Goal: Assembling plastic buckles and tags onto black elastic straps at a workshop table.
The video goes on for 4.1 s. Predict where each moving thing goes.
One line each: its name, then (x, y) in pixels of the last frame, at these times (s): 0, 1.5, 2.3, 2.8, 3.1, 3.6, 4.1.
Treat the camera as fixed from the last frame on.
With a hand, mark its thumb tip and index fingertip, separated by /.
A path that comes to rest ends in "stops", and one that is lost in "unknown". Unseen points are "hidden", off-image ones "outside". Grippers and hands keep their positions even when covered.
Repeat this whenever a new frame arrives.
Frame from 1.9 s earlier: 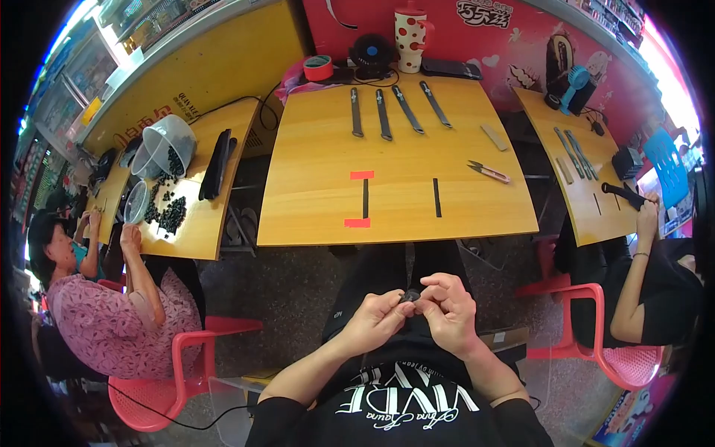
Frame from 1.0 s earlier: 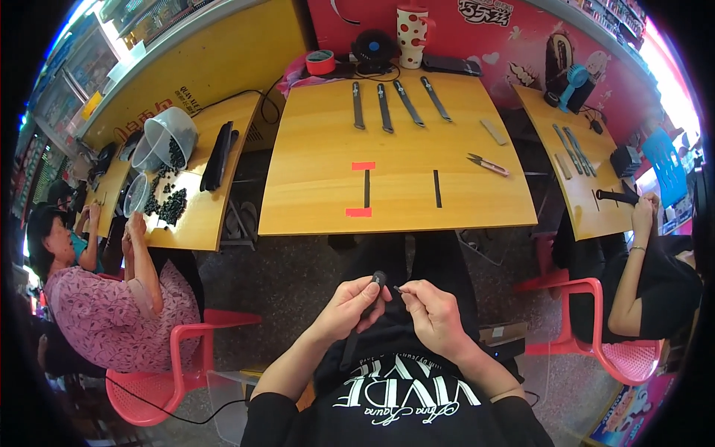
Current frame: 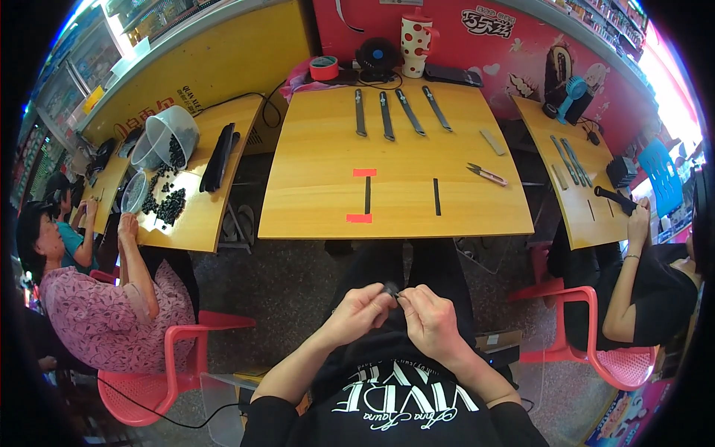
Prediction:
dark elastic strap with white logo: (387, 295) (377, 329) (273, 256) (385, 310) (343, 269) (319, 119) (329, 120)
small thin metal tool: (398, 295) hidden hidden hidden (414, 229) (436, 255) (419, 269)
left hand: (389, 294)/(392, 309) (383, 280)/(398, 292) (225, 225)/(239, 223) (378, 335)/(381, 308) (364, 286)/(365, 286) (322, 121)/(317, 122) (328, 122)/(313, 123)
right hand: (403, 300)/(403, 299) (388, 321)/(407, 323) (414, 403)/(421, 395) (413, 275)/(418, 290) (414, 229)/(415, 245) (437, 258)/(445, 266) (418, 272)/(428, 277)

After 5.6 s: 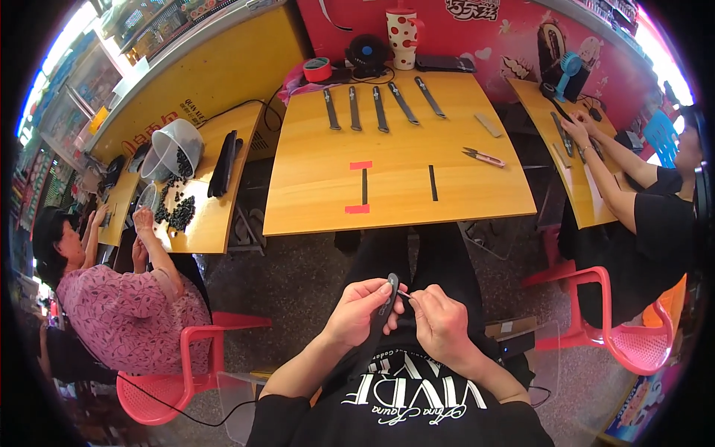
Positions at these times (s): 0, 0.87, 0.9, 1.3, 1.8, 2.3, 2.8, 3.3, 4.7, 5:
dark elastic strap with white logo: (388, 299) (388, 302) (388, 302) (390, 291) (399, 295) (367, 293) (393, 290) (396, 293) (379, 323) (334, 284)
left hand: (387, 284)/(404, 289) (388, 287)/(402, 293) (388, 287)/(402, 293) (391, 292)/(398, 298) (397, 300)/(399, 309) (368, 296)/(376, 303) (388, 294)/(398, 293) (392, 297)/(400, 294) (392, 286)/(404, 295) (313, 237)/(325, 239)
right hand: (416, 301)/(415, 298) (415, 307)/(414, 302) (415, 307)/(414, 302) (419, 311)/(414, 295) (404, 307)/(406, 287) (511, 265)/(516, 253) (404, 299)/(412, 291) (403, 297)/(419, 300) (396, 304)/(418, 301) (376, 352)/(405, 344)

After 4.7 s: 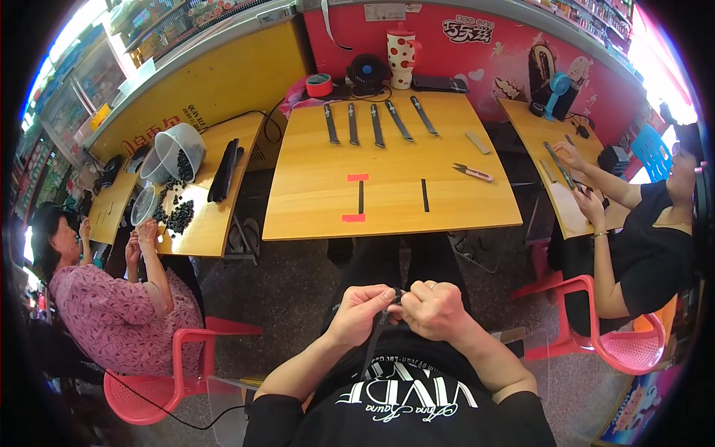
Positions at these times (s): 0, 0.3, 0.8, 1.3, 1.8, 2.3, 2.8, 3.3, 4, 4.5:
dark elastic strap with white logo: (378, 329) (332, 293) (387, 300) (333, 216) (310, 138) (311, 129) stops
dark elastic strap with white logo: hidden hidden hidden hidden hidden (279, 147) (390, 310) (400, 295) (398, 293) (403, 277)
small thin metal tool: hidden hidden hidden (433, 229) (445, 205) (436, 222) (424, 242) (423, 273) (417, 275) (413, 278)
left hand: (391, 292)/(402, 301) (313, 247)/(325, 249) (256, 254)/(265, 239) (330, 218)/(328, 225) (305, 130)/(303, 133) (299, 111)/(291, 119) (393, 283)/(405, 285) (403, 268)/(417, 269) (402, 270)/(411, 276) (404, 278)/(406, 281)
right hand: (394, 310)/(416, 307) (375, 356)/(403, 348) (420, 280)/(445, 288) (427, 234)/(442, 240) (444, 204)/(453, 210) (441, 208)/(451, 213) (427, 247)/(429, 246) (428, 285)/(429, 279) (424, 287)/(426, 284) (420, 291)/(423, 288)

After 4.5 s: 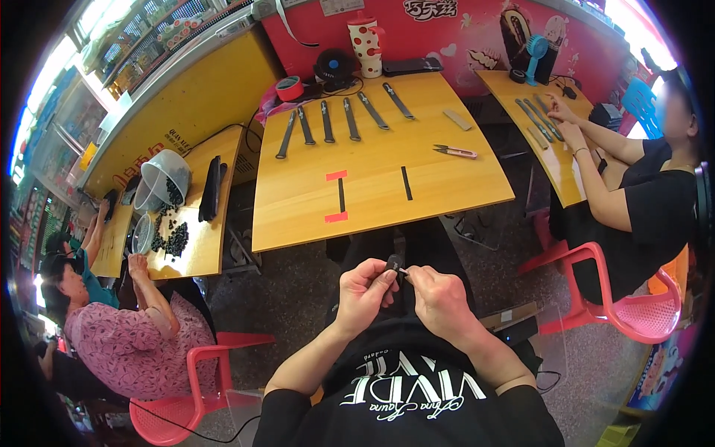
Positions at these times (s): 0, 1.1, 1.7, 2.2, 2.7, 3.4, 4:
dark elastic strap with white logo: (392, 270) (392, 291) (404, 308) (365, 289) (374, 287) (377, 280) (380, 281)
small thin metal tool: (402, 270) (395, 296) (400, 299) (389, 284) stops
left hand: (393, 272)/(396, 274) (384, 296)/(386, 296) (386, 312)/(389, 309) (365, 280)/(374, 283) (374, 282)/(383, 282) (376, 282)/(383, 283) unknown
right hand: (412, 283)/(414, 280) (393, 305)/(403, 277) (409, 308)/(419, 289) (397, 288)/(394, 287) (394, 289)/(395, 289) stops

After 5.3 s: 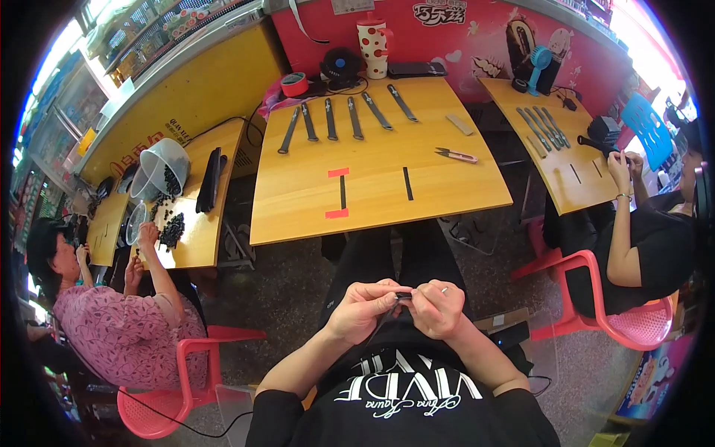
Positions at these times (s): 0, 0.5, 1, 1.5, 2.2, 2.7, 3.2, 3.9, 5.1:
dark elastic strap with white logo: (397, 301) (399, 298) (398, 300) (390, 310) (262, 266) (385, 285) (350, 258) (277, 154) (288, 134)
small thin metal tool: (403, 295) hidden hidden hidden hidden (414, 261) (381, 240) (398, 225) (415, 228)
left hand: (395, 296)/(410, 290) (398, 290)/(412, 291) (400, 290)/(404, 299) (397, 289)/(405, 294) (216, 256)/(218, 256) (311, 291)/(304, 270) (333, 264)/(331, 261) (277, 143)/(274, 144) (403, 271)/(410, 264)
right hand: (406, 296)/(414, 295) (410, 297)/(421, 299) (406, 306)/(418, 307) (403, 300)/(416, 300) (401, 355)/(411, 351) (416, 264)/(425, 269) (382, 246)/(393, 247) (404, 226)/(414, 222) (426, 237)/(423, 230)

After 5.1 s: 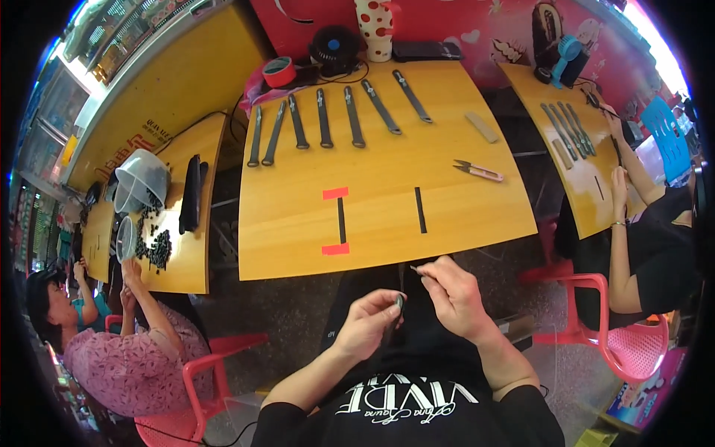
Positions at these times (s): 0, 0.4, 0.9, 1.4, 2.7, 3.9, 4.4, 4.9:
dark elastic strap with white logo: (393, 318) (389, 322) (386, 320) (384, 315) (396, 329) (377, 305) (383, 308) (391, 313)
small thin metal tool: (414, 268) (408, 300) (401, 300) (399, 304) hidden (391, 304) (394, 309) hidden
left hand: (397, 308)/(405, 299) (390, 295)/(401, 291) (384, 296)/(394, 296) (387, 302)/(392, 301) (394, 326)/(395, 328) (376, 300)/(384, 303) (381, 307)/(383, 307) (388, 312)/(394, 310)
right hand: (426, 279)/(424, 273) (422, 309)/(418, 299) (415, 312)/(411, 302) (412, 315)/(407, 305) (404, 330)/(395, 300) (399, 313)/(394, 304) (397, 310)/(395, 312) (400, 310)/(403, 310)

